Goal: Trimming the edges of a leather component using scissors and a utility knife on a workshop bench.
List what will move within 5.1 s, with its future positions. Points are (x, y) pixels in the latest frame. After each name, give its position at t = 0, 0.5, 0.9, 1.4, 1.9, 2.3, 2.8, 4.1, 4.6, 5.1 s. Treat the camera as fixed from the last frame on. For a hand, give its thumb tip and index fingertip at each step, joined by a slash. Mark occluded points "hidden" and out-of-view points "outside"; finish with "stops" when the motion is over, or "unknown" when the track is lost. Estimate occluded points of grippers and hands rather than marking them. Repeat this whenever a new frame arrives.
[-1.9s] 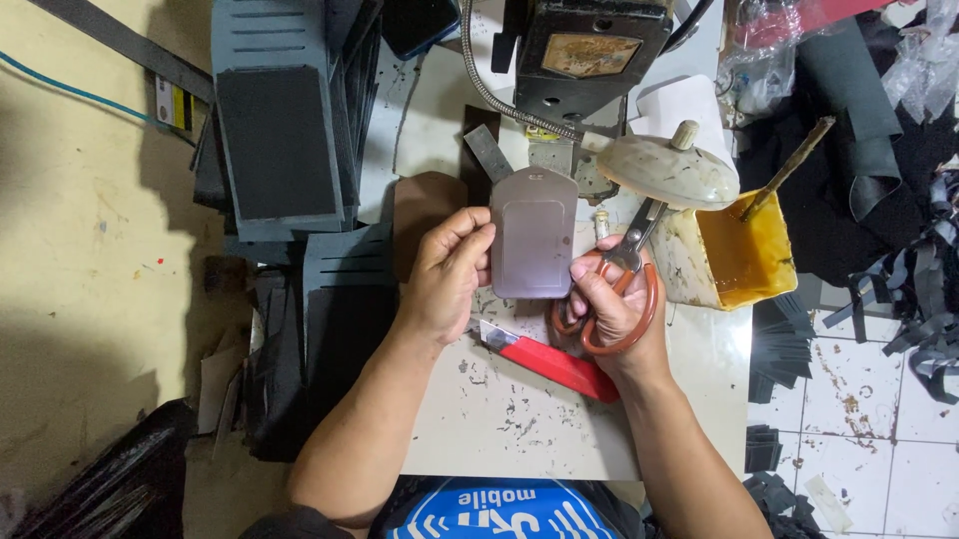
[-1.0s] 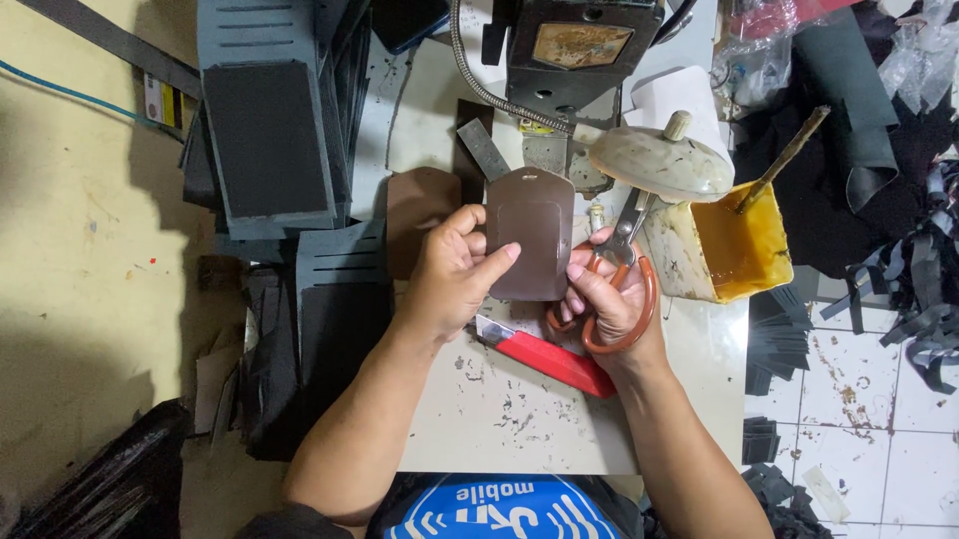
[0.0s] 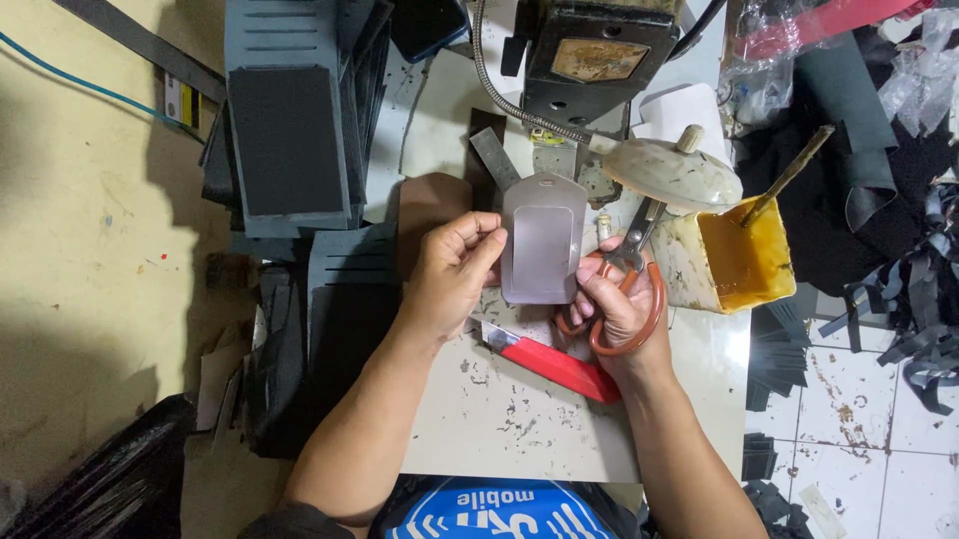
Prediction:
brown leather tag with window outline: (542, 240) (537, 244) (537, 246) (537, 251) (531, 259) (536, 270) (535, 288) (525, 329) (540, 343) (559, 390)
scissors with orange handles: (623, 268) (619, 268) (618, 270) (616, 271) (611, 278) (613, 286) (615, 304) (583, 473) (567, 497) (561, 495)
left hand: (509, 232)/(516, 227) (508, 231)/(516, 233) (507, 231)/(513, 237) (511, 229)/(512, 235) (511, 226)/(513, 241) (513, 229)/(512, 250) (487, 210)/(495, 213) (489, 291)/(497, 283) (497, 307)/(503, 296) (509, 350)/(513, 351)
right hand: (579, 271)/(605, 245) (575, 274)/(599, 248) (572, 276)/(596, 248) (570, 281)/(595, 252) (563, 292)/(585, 262) (563, 303)/(586, 272) (565, 318)/(589, 283) (579, 493)/(553, 480) (556, 518)/(551, 510) (542, 506)/(533, 462)

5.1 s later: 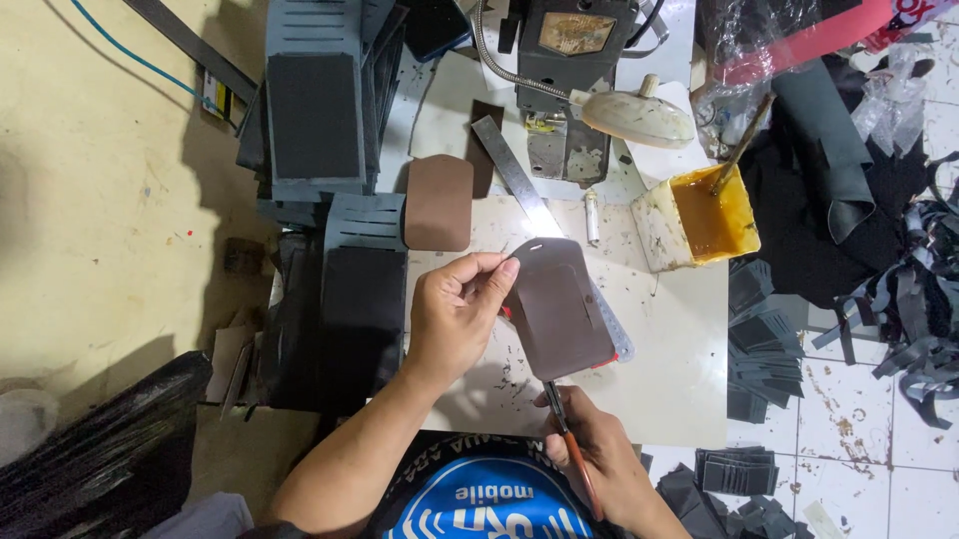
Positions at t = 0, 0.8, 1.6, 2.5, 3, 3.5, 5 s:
scissors with orange handles: (566, 433) (560, 418) (559, 422) (560, 424) (559, 423) (559, 423) (562, 390)
plain brown leather tag: (439, 204) (439, 204) (439, 204) (439, 204) (439, 204) (439, 204) (474, 196)
left hand: (515, 269)/(518, 275) (518, 286)/(525, 292) (520, 292)/(527, 300) (526, 293)/(531, 303) (527, 294)/(532, 305) (524, 293)/(530, 306) (454, 225)/(460, 212)
right hand: (547, 433)/(539, 412) (553, 438)/(529, 419) (559, 441)/(530, 423) (565, 443)/(532, 426) (561, 441)/(531, 425) (560, 440)/(528, 424) (569, 399)/(536, 396)

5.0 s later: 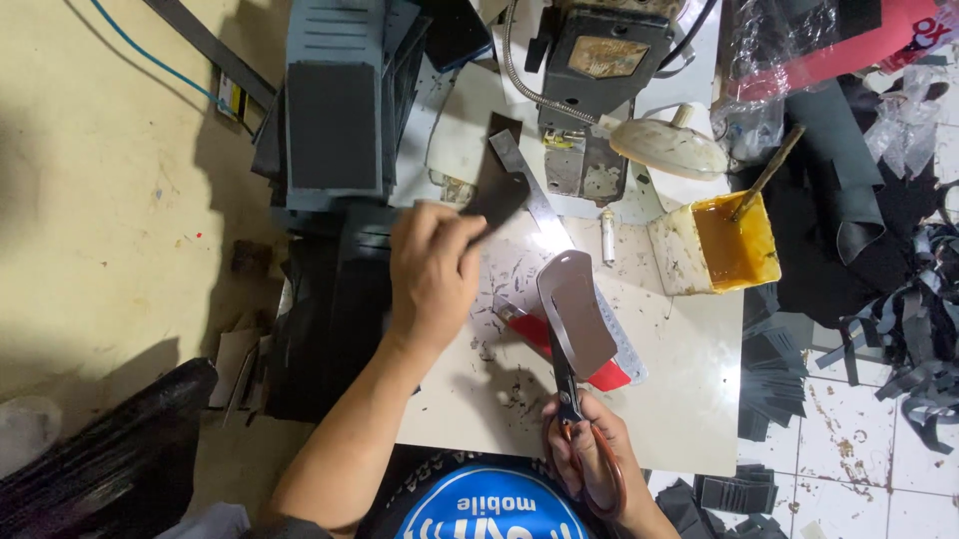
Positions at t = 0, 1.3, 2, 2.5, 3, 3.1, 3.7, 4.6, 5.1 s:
brown leather tag with window outline: (574, 313) (582, 306) (570, 312) (577, 316) (577, 318) (576, 319) (577, 322) (595, 324) (593, 324)
scissors with orange handles: (571, 410) (573, 403) (562, 414) (564, 422) (563, 424) (562, 424) stops
left hand: (467, 237)/(475, 225) (484, 234)/(496, 236) (535, 276)/(543, 254) (537, 283)/(550, 261) (533, 296)/(553, 279) (535, 298)/(553, 279) (536, 298)/(555, 282) (539, 309)/(554, 288) (540, 309)/(555, 288)
right hand: (579, 421)/(543, 414) (576, 412)/(546, 406) (553, 423)/(548, 430) (565, 435)/(532, 419) (562, 439)/(537, 423) (560, 440)/(537, 424) (553, 439)/(537, 424) stops

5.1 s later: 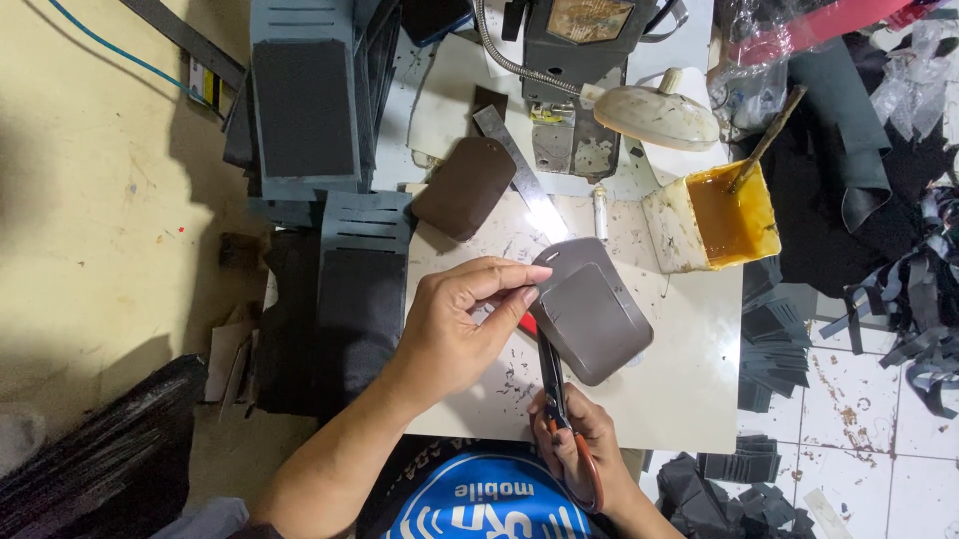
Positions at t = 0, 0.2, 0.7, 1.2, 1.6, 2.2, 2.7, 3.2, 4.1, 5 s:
brown leather tag with window outline: (590, 310) (592, 308) (586, 284) (600, 293) (599, 290) (601, 283) (604, 283) (589, 270) (589, 279) (583, 265)
left hand: (535, 296)/(550, 274) (536, 293)/(550, 274) (537, 292)/(548, 268) (537, 293)/(548, 269) (539, 299)/(549, 272) (536, 306)/(541, 283) (542, 309)/(547, 285) (543, 315)/(545, 292) (539, 299)/(537, 259) (534, 299)/(533, 274)

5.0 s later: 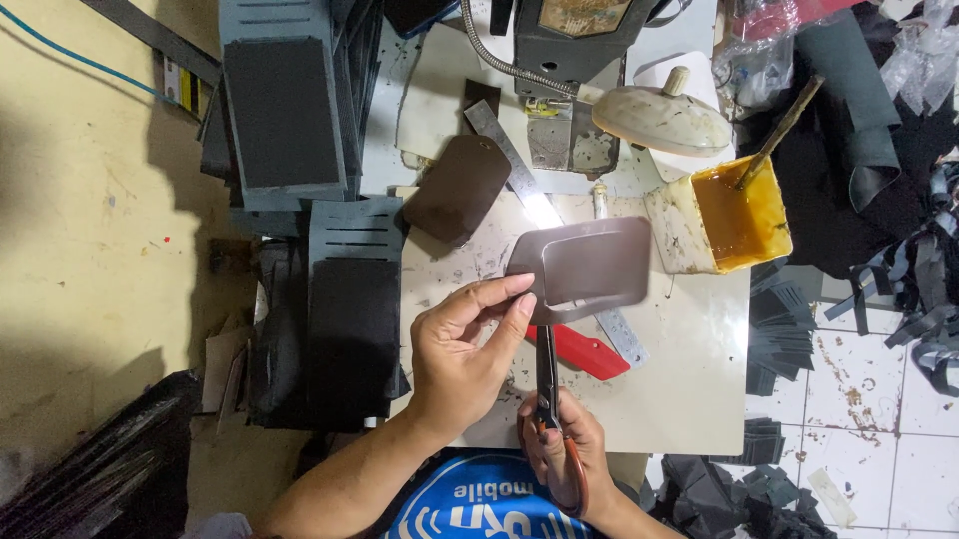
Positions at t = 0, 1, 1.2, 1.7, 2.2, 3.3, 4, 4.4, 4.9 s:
brown leather tag with window outline: (581, 269) (523, 215) (504, 204) (509, 201) (537, 205) (560, 200) (564, 194) stops
scissors with orange handles: (548, 415) (556, 407) (643, 409) (642, 330) (662, 331) stops
left hand: (530, 306)/(529, 280) (480, 265)/(471, 237) (460, 255)/(452, 230) (470, 247)/(454, 215) (485, 237)/(488, 200) (524, 196)/(515, 159) (529, 199)/(525, 163) (525, 199)/(526, 167) (526, 199)/(527, 175)
right hand: (546, 431)/(521, 415) (551, 427)/(530, 422) (616, 429)/(611, 393) (645, 359)/(657, 315) (530, 235)/(534, 238) (593, 201)/(614, 174) (595, 194)/(604, 176) (585, 197)/(576, 165) (561, 217)/(545, 180)

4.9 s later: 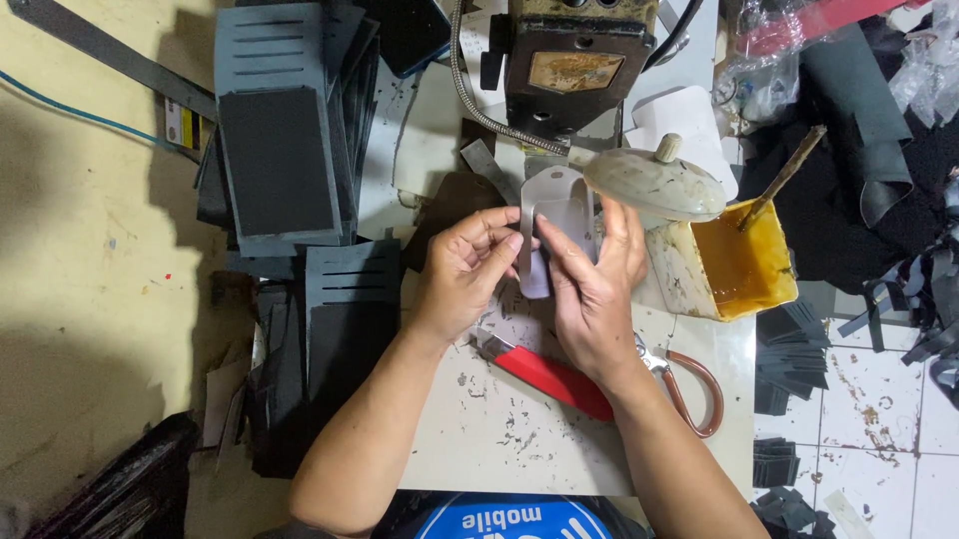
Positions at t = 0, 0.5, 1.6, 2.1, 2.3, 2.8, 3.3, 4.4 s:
brown leather tag with window outline: (557, 231) (553, 228) (539, 209) (545, 207) (548, 210) (559, 219) (565, 231) (566, 233)
left hand: (520, 240)/(522, 212) (519, 237)/(520, 213) (499, 216)/(495, 193) (511, 230)/(501, 215) (516, 234)/(504, 219) (532, 246)/(519, 229) (536, 253)/(530, 234) (537, 254)/(531, 236)
right hand: (557, 258)/(540, 222) (553, 260)/(533, 224) (545, 263)/(529, 238) (588, 240)/(628, 206) (596, 240)/(627, 212) (558, 251)/(562, 242) (558, 256)/(560, 253) (556, 258)/(556, 254)

